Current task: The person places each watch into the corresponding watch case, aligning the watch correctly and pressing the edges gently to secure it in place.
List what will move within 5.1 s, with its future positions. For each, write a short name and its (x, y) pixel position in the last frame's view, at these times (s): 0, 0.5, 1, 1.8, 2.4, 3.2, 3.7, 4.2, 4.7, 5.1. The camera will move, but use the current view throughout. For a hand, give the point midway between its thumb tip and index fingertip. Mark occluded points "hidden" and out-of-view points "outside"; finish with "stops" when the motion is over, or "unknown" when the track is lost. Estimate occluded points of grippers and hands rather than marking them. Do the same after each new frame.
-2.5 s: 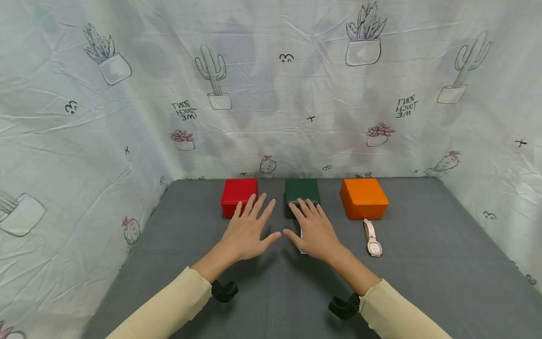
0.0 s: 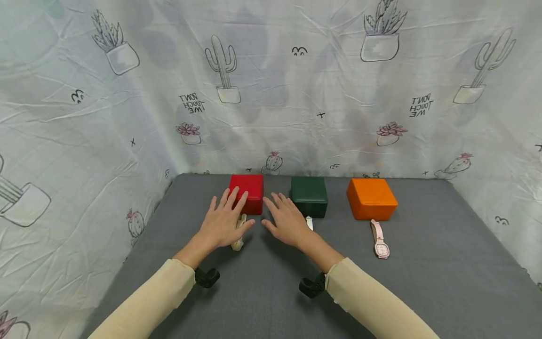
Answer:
right hand: (260, 211) (258, 210) (257, 208) (258, 201) (255, 197) stops

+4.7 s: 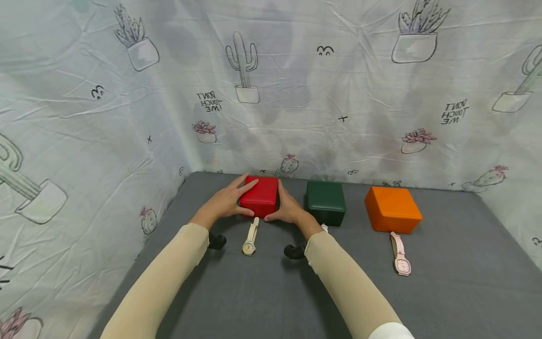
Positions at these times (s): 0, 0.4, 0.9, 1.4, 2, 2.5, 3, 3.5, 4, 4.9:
left hand: (252, 197) (253, 196) (253, 194) (251, 191) (250, 180) (251, 169) (247, 175) (250, 194) (255, 200) (258, 201)

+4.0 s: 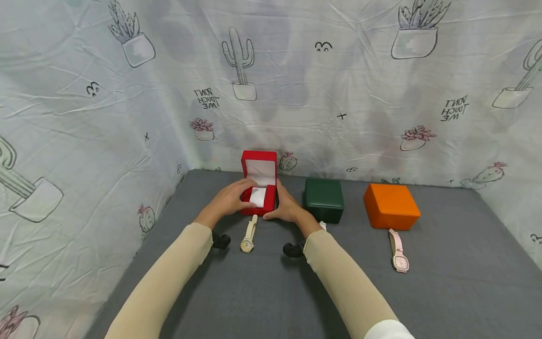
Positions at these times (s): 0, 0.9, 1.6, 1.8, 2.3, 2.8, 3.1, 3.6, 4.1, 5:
white watch cushion: (257, 197) (258, 197) (258, 191) (257, 185) (252, 194) (247, 199) (246, 204) (242, 211) (239, 219) (236, 223)
left hand: (253, 198) (256, 199) (256, 193) (255, 189) (250, 196) (246, 201) (244, 207) (240, 214) (237, 222) (233, 225)
right hand: (265, 197) (267, 197) (267, 197) (267, 197) (264, 197) (262, 199) (264, 204) (264, 208) (262, 214) (248, 234)

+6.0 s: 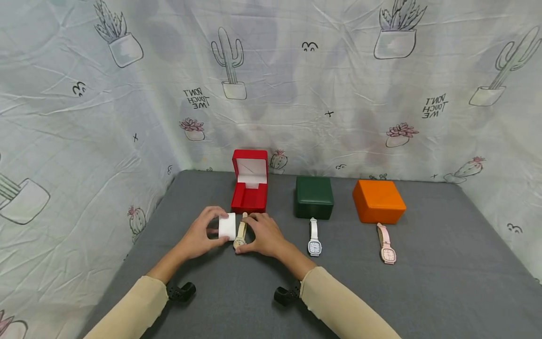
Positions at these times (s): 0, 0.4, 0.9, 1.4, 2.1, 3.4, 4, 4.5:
white watch cushion: (227, 226) (226, 226) (229, 225) (234, 221) (242, 217) (253, 219) stops
cream wristwatch: (240, 234) (240, 233) (243, 228) (245, 222) (254, 220) (264, 221) (264, 236) (262, 233)
left hand: (225, 229) (223, 229) (227, 228) (231, 226) (239, 224) (249, 227) stops
right hand: (234, 236) (234, 234) (236, 231) (242, 220) (248, 219) (257, 218) (259, 224) (257, 228)

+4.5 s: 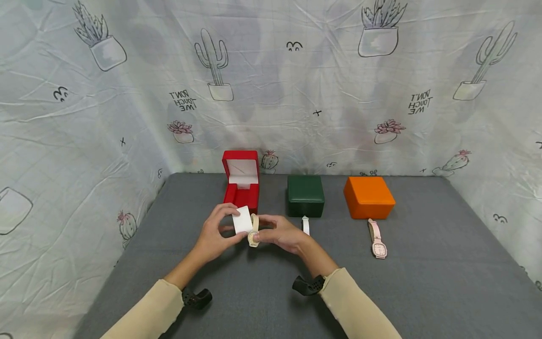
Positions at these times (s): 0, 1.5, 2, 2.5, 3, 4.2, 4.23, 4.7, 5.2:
cream wristwatch: (253, 234) (258, 227) (260, 225) (261, 226) (262, 224) stops
left hand: (239, 226) (247, 230) (249, 230) (250, 232) (249, 231) (252, 232) stops
right hand: (248, 228) (256, 221) (255, 222) (263, 214) (254, 225) (259, 217) stops

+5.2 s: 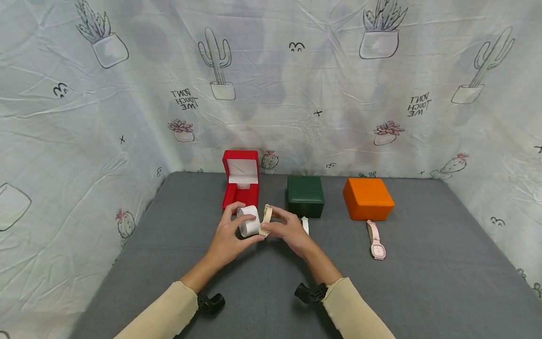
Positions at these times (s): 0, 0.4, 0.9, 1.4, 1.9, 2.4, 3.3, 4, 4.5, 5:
white watch cushion: (249, 221) (247, 219) (249, 216) (257, 206) (267, 213) stops
cream wristwatch: (266, 222) (263, 221) (268, 215) (274, 210) (277, 214) (274, 216) (279, 213) (278, 212) (278, 211) (274, 208)
left hand: (256, 230) (253, 227) (256, 224) (258, 213) (265, 218) (261, 219) (266, 216) (265, 208) stops
right hand: (261, 217) (258, 221) (265, 212) (269, 210) (271, 209) (268, 210) (276, 204) (274, 202) stops

